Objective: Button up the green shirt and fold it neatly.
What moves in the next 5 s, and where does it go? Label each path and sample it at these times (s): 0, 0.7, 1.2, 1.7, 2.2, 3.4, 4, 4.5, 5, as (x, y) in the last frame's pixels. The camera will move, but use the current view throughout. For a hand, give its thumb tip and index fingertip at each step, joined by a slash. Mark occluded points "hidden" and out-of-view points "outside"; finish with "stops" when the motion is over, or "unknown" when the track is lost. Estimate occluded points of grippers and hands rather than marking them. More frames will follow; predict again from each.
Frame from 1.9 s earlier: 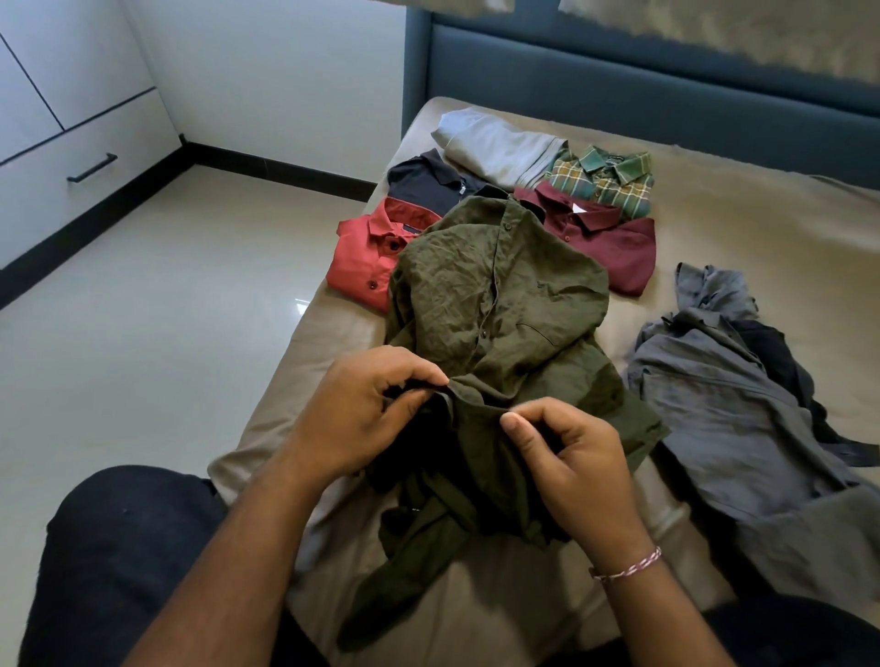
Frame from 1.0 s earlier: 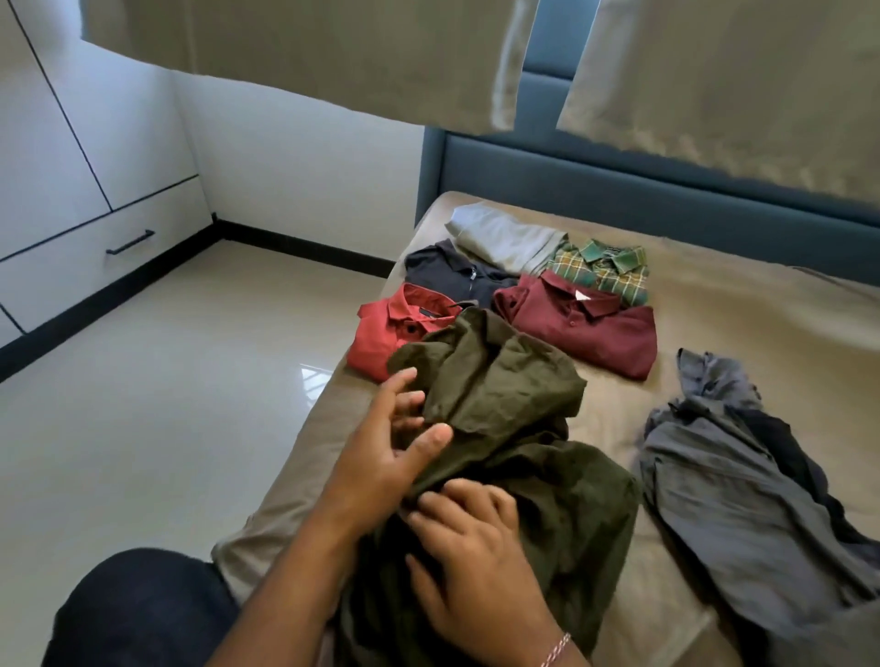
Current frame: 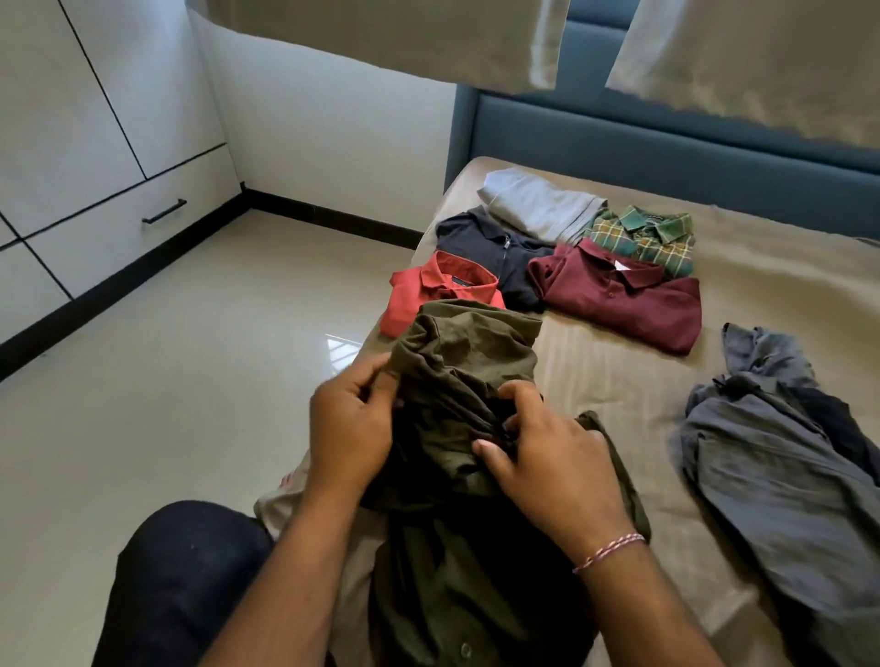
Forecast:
olive green button-up shirt: (467, 474) (471, 497) (483, 473) (470, 468) (494, 445) (595, 457) outside (649, 89) (657, 102)
left hand: (394, 364)/(412, 364) (337, 339)/(343, 336) (349, 351)/(360, 336) (354, 341)/(356, 296) (326, 314)/(339, 305) (524, 214)/(526, 209) unknown
right hand: (474, 434)/(494, 391) (516, 500)/(520, 457) (552, 498)/(569, 436) (571, 459)/(573, 431) (663, 422)/(664, 422) (656, 325)/(661, 322) outside outside outside

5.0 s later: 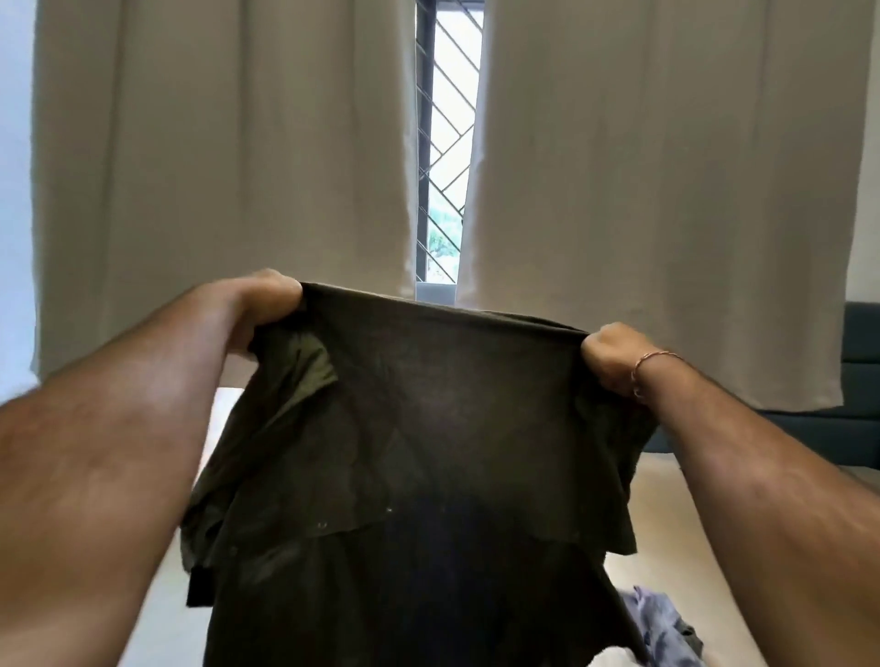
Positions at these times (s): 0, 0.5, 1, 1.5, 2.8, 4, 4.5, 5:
olive green button-up shirt: (419, 481) (493, 224) outside outside outside outside outside outside
left hand: (287, 312)/(309, 323) (410, 126)/(420, 97) outside outside outside outside outside outside/(225, 660)
right hand: (602, 349)/(597, 365) (652, 224)/(636, 208) outside outside outside outside outside outside

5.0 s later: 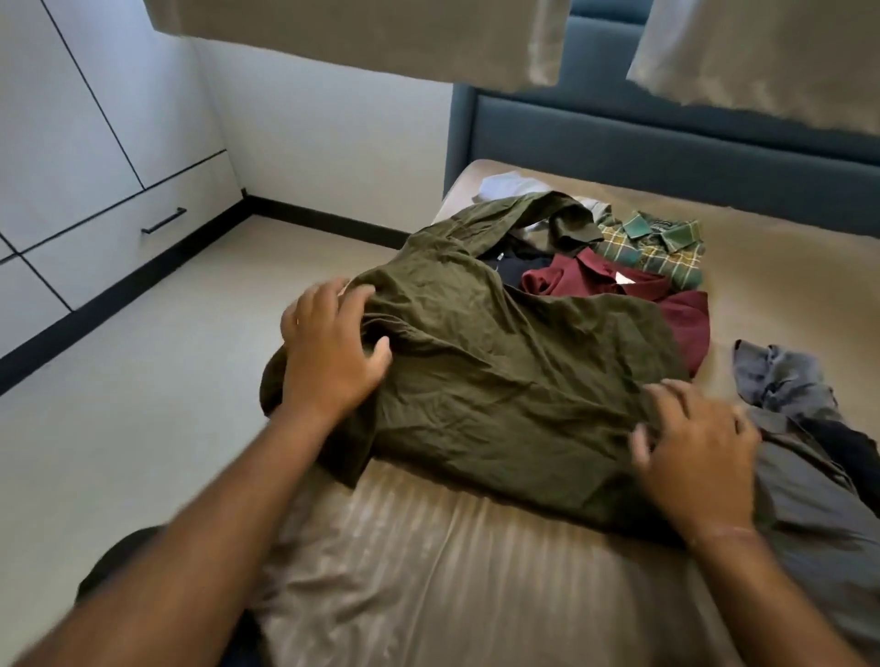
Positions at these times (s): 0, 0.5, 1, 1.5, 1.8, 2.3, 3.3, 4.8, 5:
olive green button-up shirt: (509, 378) (496, 395) (477, 382) (486, 387) (491, 392) (509, 401) (505, 401) (474, 456) (473, 517)
left hand: (386, 344)/(368, 298) (310, 412)/(305, 421) (311, 374)/(321, 406) (468, 419)/(431, 358) (551, 471)/(495, 397) (375, 429)/(378, 375) (358, 406)/(394, 338) (287, 517)/(325, 508) (284, 599)/(328, 541)
right hand: (642, 441)/(654, 401) (349, 447)/(368, 434) (454, 388)/(410, 379) (525, 466)/(479, 458) (519, 540)/(547, 534) (452, 536)/(465, 508) (716, 474)/(708, 450) (739, 606)/(656, 553) outside/(649, 606)

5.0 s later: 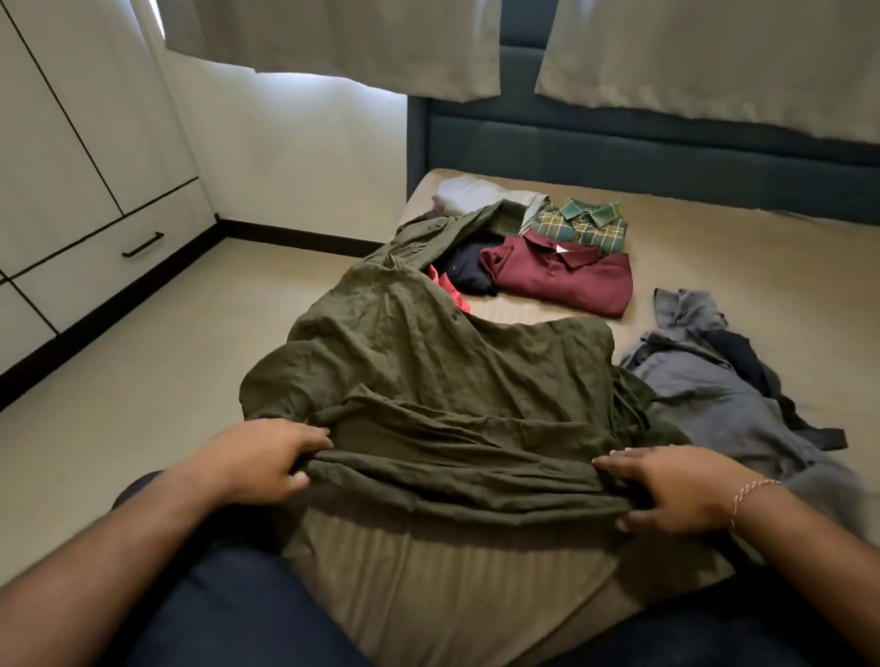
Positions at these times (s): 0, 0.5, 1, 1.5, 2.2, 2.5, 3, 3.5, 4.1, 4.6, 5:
olive green button-up shirt: (454, 406) (460, 418) (460, 414) (468, 393) (473, 415) (458, 442) (467, 457) (464, 452) (461, 438) (460, 413) (471, 453)
grey shirt: (722, 406) (722, 406) (722, 406) (722, 406) (722, 406) (722, 406) (722, 406) (722, 406) (815, 407) (834, 388) (834, 388)
left hand: (316, 477)/(343, 444) (430, 465)/(410, 424) (456, 317)/(466, 315) (455, 317)/(456, 314) (341, 309)/(350, 304) (339, 448)/(328, 384) (459, 432)/(438, 391) (411, 406)/(383, 367) (737, 456)/(728, 415) (652, 395)/(653, 365) (506, 422)/(488, 403)
right hand: (620, 517)/(588, 455) (482, 465)/(487, 423) (542, 340)/(541, 322) (541, 337)/(551, 333) (617, 380)/(608, 370) (585, 523)/(583, 489) (519, 439)/(527, 403) (570, 407)/(587, 388) (729, 419)/(716, 415) (657, 377)/(645, 353) (647, 463)/(661, 454)

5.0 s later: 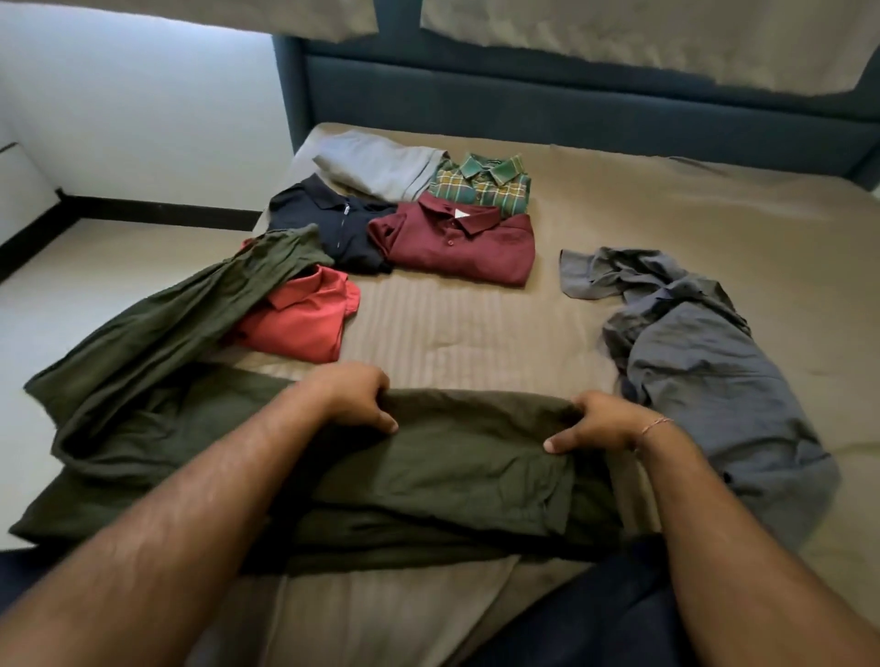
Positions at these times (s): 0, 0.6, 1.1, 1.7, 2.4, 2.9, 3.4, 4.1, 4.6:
olive green button-up shirt: (357, 468) (367, 419) (432, 438) (393, 420) (370, 433) (364, 417) (409, 429) (404, 423) (396, 424)
left hand: (396, 425)/(377, 405) (488, 368)/(476, 365) (390, 409)/(370, 361) (147, 377)/(144, 400) (270, 371)/(270, 334) (235, 315)/(232, 323) (263, 347)/(251, 358) (371, 447)/(382, 370) (361, 441)/(362, 378)
right hand: (544, 450)/(560, 435) (645, 384)/(644, 381) (419, 402)/(429, 373) (322, 407)/(329, 341) (299, 358)/(275, 307) (301, 318)/(343, 318) (539, 374)/(526, 363) (574, 409)/(569, 347) (624, 426)/(612, 386)

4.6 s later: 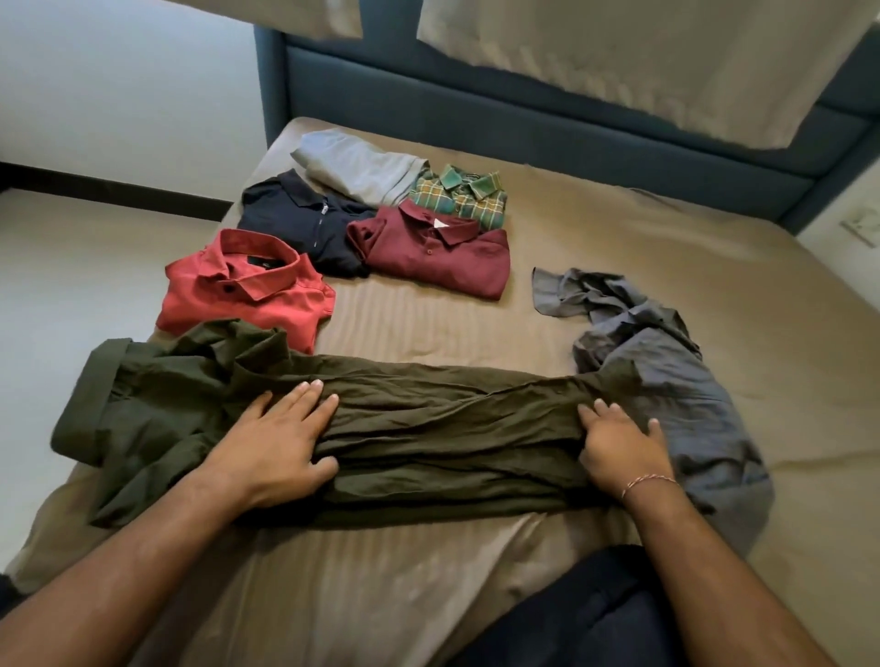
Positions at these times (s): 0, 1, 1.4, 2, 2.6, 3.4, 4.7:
olive green button-up shirt: (371, 433) (362, 441) (339, 437) (302, 430) (329, 430) (330, 414) (408, 414)
left hand: (337, 451)/(338, 384) (554, 477)/(544, 418) unknown
right hand: (591, 441)/(580, 402) (599, 425)/(614, 425) (621, 350)/(607, 354) (502, 381)/(511, 365) (533, 401)/(530, 415) (434, 365)/(441, 337) (501, 385)/(502, 364)

